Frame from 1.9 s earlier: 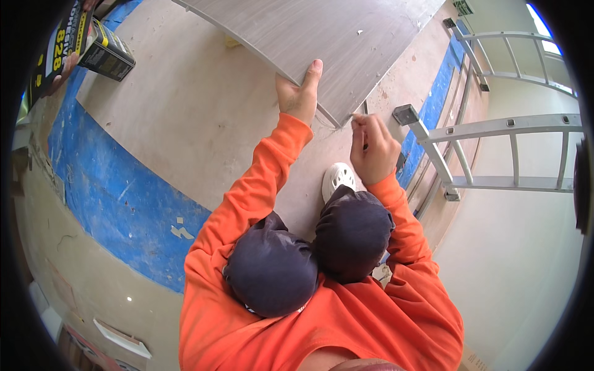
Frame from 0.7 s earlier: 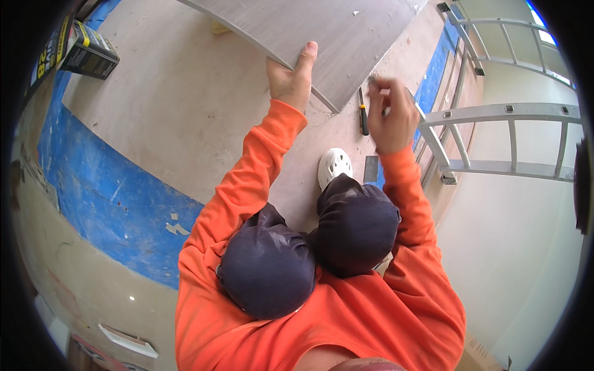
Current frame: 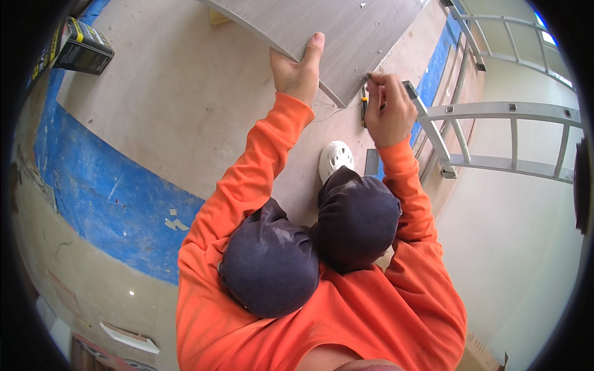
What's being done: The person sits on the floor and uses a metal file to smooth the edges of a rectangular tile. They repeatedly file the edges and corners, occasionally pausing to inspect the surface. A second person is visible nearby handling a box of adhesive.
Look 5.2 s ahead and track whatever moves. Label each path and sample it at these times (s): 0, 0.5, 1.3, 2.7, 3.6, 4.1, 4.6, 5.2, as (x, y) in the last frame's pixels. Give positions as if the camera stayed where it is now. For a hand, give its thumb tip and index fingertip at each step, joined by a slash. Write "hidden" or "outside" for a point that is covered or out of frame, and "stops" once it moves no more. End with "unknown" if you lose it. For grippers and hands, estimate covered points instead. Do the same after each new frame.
metal file with black and yellow handle: (364, 100) (364, 100) (364, 100) (364, 100) (364, 100) (364, 100) (372, 82) (342, 107)
small dark scraper blade: (368, 76) (344, 111) (373, 70) (346, 100) hidden hidden hidden hidden
left hand: (321, 35)/(307, 28) (319, 36)/(302, 31) (317, 37)/(301, 29) (311, 34)/(298, 30) (318, 108)/(302, 74) (301, 107)/(304, 104) (198, 119)/(201, 100) (284, 59)/(261, 56)
right hand: (370, 84)/(372, 83) (351, 117)/(349, 117) (375, 77)/(376, 75) (349, 108)/(349, 107) outside (385, 49)/(394, 49) (361, 82)/(363, 82) (343, 132)/(336, 137)

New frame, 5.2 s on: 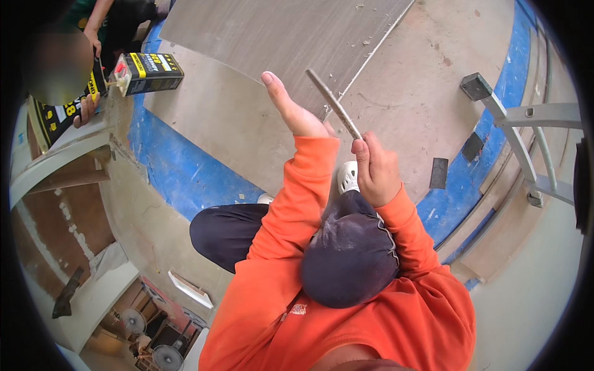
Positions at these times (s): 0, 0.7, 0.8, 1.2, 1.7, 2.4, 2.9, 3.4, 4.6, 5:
metal file with black and yellow handle: (342, 114) (345, 123) (340, 117) (345, 87) (345, 126) (349, 118) (334, 86) (352, 101) (370, 82) (391, 49)
left hand: (257, 81)/(272, 70) (259, 82)/(273, 87) (257, 83)/(272, 84) (254, 86)/(264, 91) (252, 75)/(261, 74) (249, 78)/(257, 78) (248, 79)/(253, 89) (247, 78)/(257, 86) (309, 73)/(288, 69) (310, 68)/(279, 59)
right hand: (358, 141)/(357, 146) (356, 144)/(367, 147) (357, 140)/(365, 142) (354, 117)/(365, 121) (355, 133)/(367, 139) (353, 127)/(365, 129) (348, 130)/(360, 134) (355, 112)/(367, 114) (386, 112)/(392, 114) (397, 64)/(405, 75)

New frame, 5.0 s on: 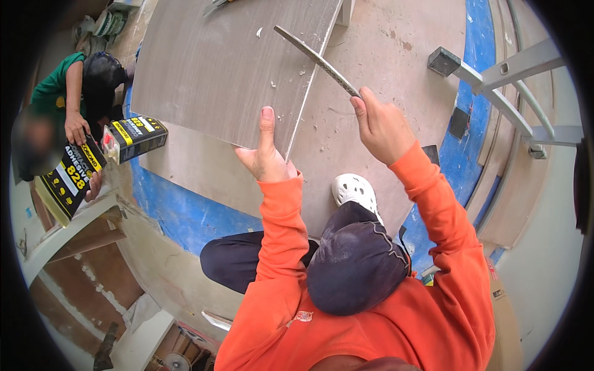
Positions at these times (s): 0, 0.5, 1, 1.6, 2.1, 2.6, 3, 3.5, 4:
metal file with black and yellow handle: (330, 71) (327, 83) (323, 96) (350, 123) (326, 101) (313, 95) (308, 100) (323, 118) (323, 76)
left hand: (268, 111)/(242, 107) (269, 107)/(246, 105) (211, 120)/(230, 99) (228, 123)/(252, 90) (225, 123)/(246, 92) (225, 128)/(248, 108) (227, 126)/(248, 103) unknown
right hand: (346, 78)/(359, 85) (335, 59)/(343, 57) (352, 130)/(351, 125) (365, 171)/(369, 171) (344, 144)/(347, 129) (333, 130)/(350, 134) (329, 141)/(350, 141) (334, 140)/(357, 144) (341, 117)/(362, 123)

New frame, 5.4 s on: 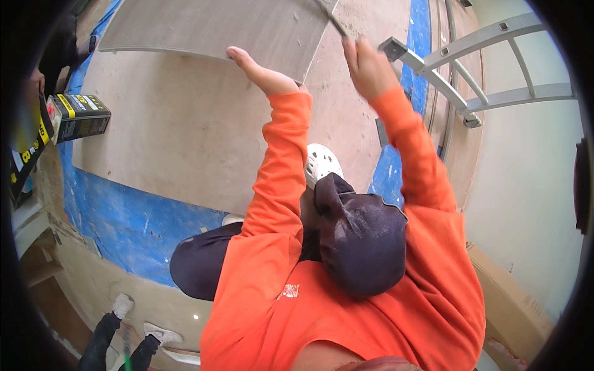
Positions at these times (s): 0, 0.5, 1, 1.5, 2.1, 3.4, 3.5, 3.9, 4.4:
left hand: (228, 54)/(234, 57) (226, 56)/(229, 58) (224, 53)/(222, 61) unknown
right hand: (342, 40)/(355, 53) (346, 37)/(358, 51) (340, 30)/(351, 43) (335, 30)/(345, 42) (335, 22)/(346, 34) (336, 31)/(345, 43) (328, 22)/(335, 33) (338, 11)/(341, 23) (340, 22)/(343, 30)

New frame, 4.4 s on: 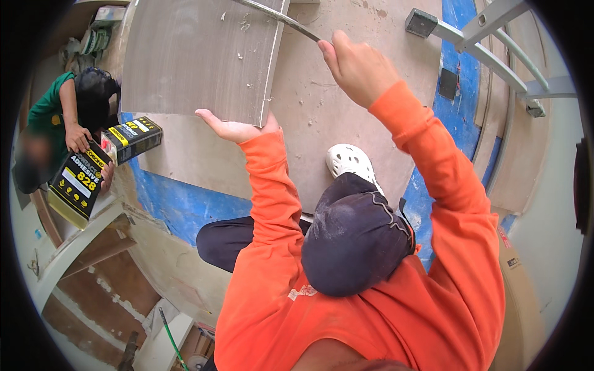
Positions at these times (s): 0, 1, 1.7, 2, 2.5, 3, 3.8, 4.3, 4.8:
metal file with black and yellow handle: (290, 23) outside (297, 6) (295, 9) (287, 35) (299, 29) (317, 20) (288, 62) (296, 33)
left hand: (194, 112)/(208, 83) (195, 111)/(212, 82) (195, 110)/(212, 80) (196, 111)/(211, 81) (197, 112)/(212, 86) (201, 110)/(215, 83) (218, 76)/(231, 50) (216, 81)/(232, 54) (212, 82)/(233, 56)
right hand: (310, 24)/(326, 27) (308, 16)/(328, 19) (311, 7)/(329, 12) (308, 31)/(330, 35) (307, 43)/(332, 48) (306, 29)/(334, 35) (325, 43)/(341, 48) (304, 73)/(317, 77) (298, 56)/(312, 58)

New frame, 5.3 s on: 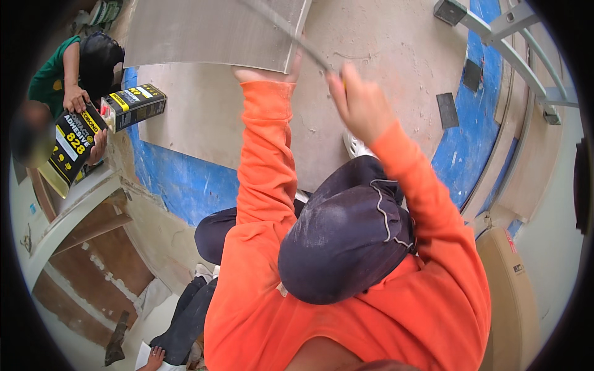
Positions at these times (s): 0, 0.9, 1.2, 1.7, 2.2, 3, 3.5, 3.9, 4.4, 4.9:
metal file with black and yellow handle: (302, 44) (309, 62) (306, 57) (301, 63) (366, 73) (283, 62) (268, 52) (286, 48) (296, 42) (282, 61)
left hand: (224, 33)/(253, 8) (222, 43)/(255, 20) (218, 45)/(252, 23) (218, 50)/(249, 30) (228, 50)/(250, 39) (210, 78)/(225, 69) (213, 76)/(223, 71) (210, 73)/(219, 49) (214, 60)/(231, 36) (220, 60)/(248, 52)
right hand: (323, 62)/(340, 67) (317, 75)/(333, 77) (315, 74)/(331, 74) (318, 93)/(340, 93) (357, 102)/(363, 99) (326, 109)/(332, 112) (307, 87)/(319, 93) (306, 72)/(317, 82) (305, 69)/(314, 79) (306, 91)/(320, 103)

